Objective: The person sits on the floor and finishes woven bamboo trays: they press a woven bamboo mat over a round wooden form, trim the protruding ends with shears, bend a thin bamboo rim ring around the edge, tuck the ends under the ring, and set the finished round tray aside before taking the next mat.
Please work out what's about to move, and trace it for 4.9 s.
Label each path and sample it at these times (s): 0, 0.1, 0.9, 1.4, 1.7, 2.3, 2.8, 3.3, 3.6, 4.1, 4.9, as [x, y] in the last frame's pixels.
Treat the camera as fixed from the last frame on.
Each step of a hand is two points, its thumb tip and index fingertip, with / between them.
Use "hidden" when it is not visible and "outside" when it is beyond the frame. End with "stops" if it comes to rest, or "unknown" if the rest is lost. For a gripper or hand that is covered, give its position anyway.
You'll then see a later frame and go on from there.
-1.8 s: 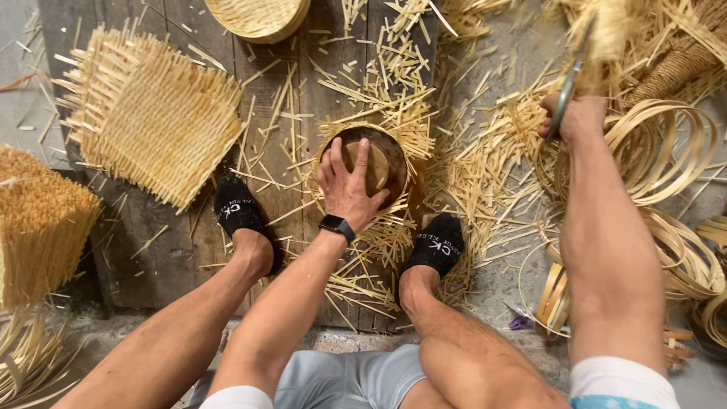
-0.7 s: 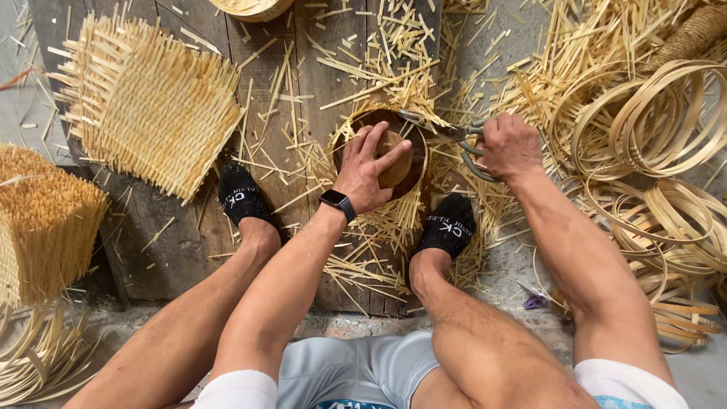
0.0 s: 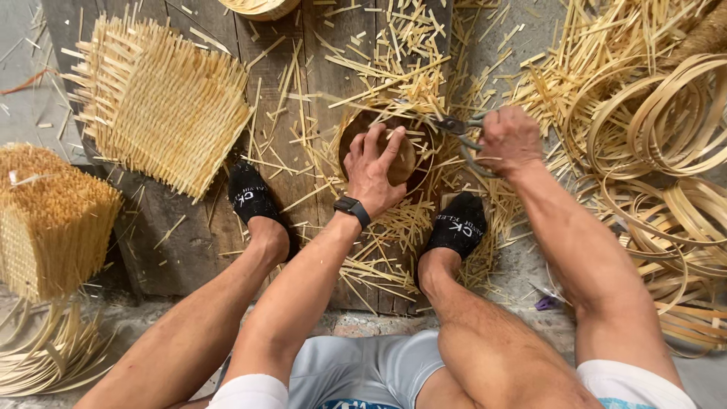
metal shears: [457, 127] [464, 129] [466, 124] [453, 118] [467, 126] [453, 117] [453, 119] [550, 86] [540, 89] stops
round woven bamboo tray: [386, 153] [386, 153] [386, 152] [386, 150] [387, 149] [392, 152] [391, 156] [391, 156] [396, 156] [403, 158] [396, 151]
left hand: [399, 186]/[403, 128] [398, 191]/[406, 132] [398, 190]/[407, 136] [410, 176]/[396, 122] [394, 184]/[408, 134] [403, 185]/[412, 128] [378, 193]/[417, 150] [397, 152]/[356, 126] [396, 117]/[388, 112] [365, 102]/[363, 103] [382, 188]/[381, 186]
right hand: [483, 126]/[498, 134] [481, 126]/[499, 129] [483, 120]/[503, 126] [496, 115]/[495, 123] [492, 121]/[504, 132] [494, 126]/[494, 123] [487, 117]/[494, 127] [517, 122]/[567, 112] [436, 164]/[444, 160] [433, 175]/[442, 177] [430, 181]/[431, 184]

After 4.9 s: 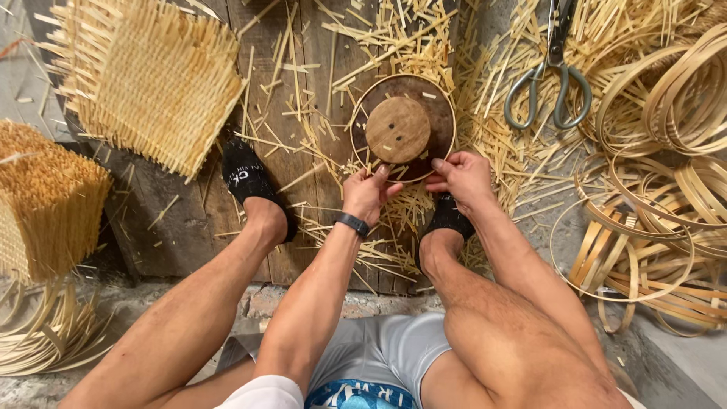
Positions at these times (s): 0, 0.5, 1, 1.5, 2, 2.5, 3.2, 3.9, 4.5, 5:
dark round wooden form: [401, 128] [404, 129] [462, 148] [423, 168] [396, 136] [394, 137] [378, 126] [378, 126] hidden hidden
round woven bamboo tray: [402, 128] [389, 122] [365, 114] [359, 56] outside outside outside stops
square woven bamboo mat: [150, 84] [150, 84] [150, 84] [150, 84] [150, 84] [150, 84] [143, 67] [166, 50] [387, 121] [385, 119]
left hand: [384, 168]/[383, 165] [367, 149]/[369, 122] [311, 71]/[312, 118] [386, 111]/[388, 97] outside outside [157, 104]/[173, 102] [231, 122]/[216, 105] [334, 126]/[325, 120] [343, 124]/[322, 108]
right hand: [434, 160]/[435, 163] [392, 169]/[433, 103] [496, 154]/[472, 154] [463, 188]/[438, 163] [455, 159]/[433, 175] [431, 164]/[424, 171] [414, 179]/[406, 189] [446, 148]/[425, 152] [435, 131]/[442, 126] [660, 127]/[698, 112]

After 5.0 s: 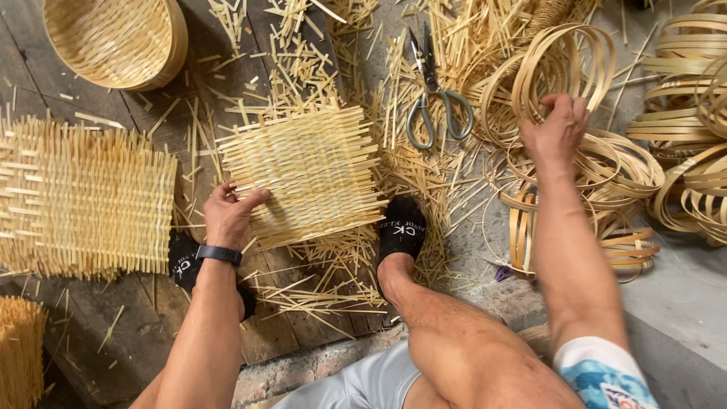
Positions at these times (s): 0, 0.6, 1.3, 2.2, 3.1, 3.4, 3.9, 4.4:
thin bamboo rim ring: [565, 75] [651, 46] [412, 350] [295, 230] [285, 220] [288, 188] [302, 184] [302, 183]
left hand: [264, 190]/[242, 181] [189, 189]/[132, 180] [306, 287]/[338, 272] [181, 216]/[205, 224] [194, 213]/[216, 220] [231, 193]/[226, 184] [252, 191]/[247, 185] [254, 190]/[246, 186]
right hand: [525, 120]/[545, 102] [596, 104]/[601, 103] [346, 317]/[357, 286] [376, 174]/[367, 204] [344, 160]/[335, 176] [337, 175]/[339, 166] [346, 166]/[346, 161] [344, 166]/[347, 160]

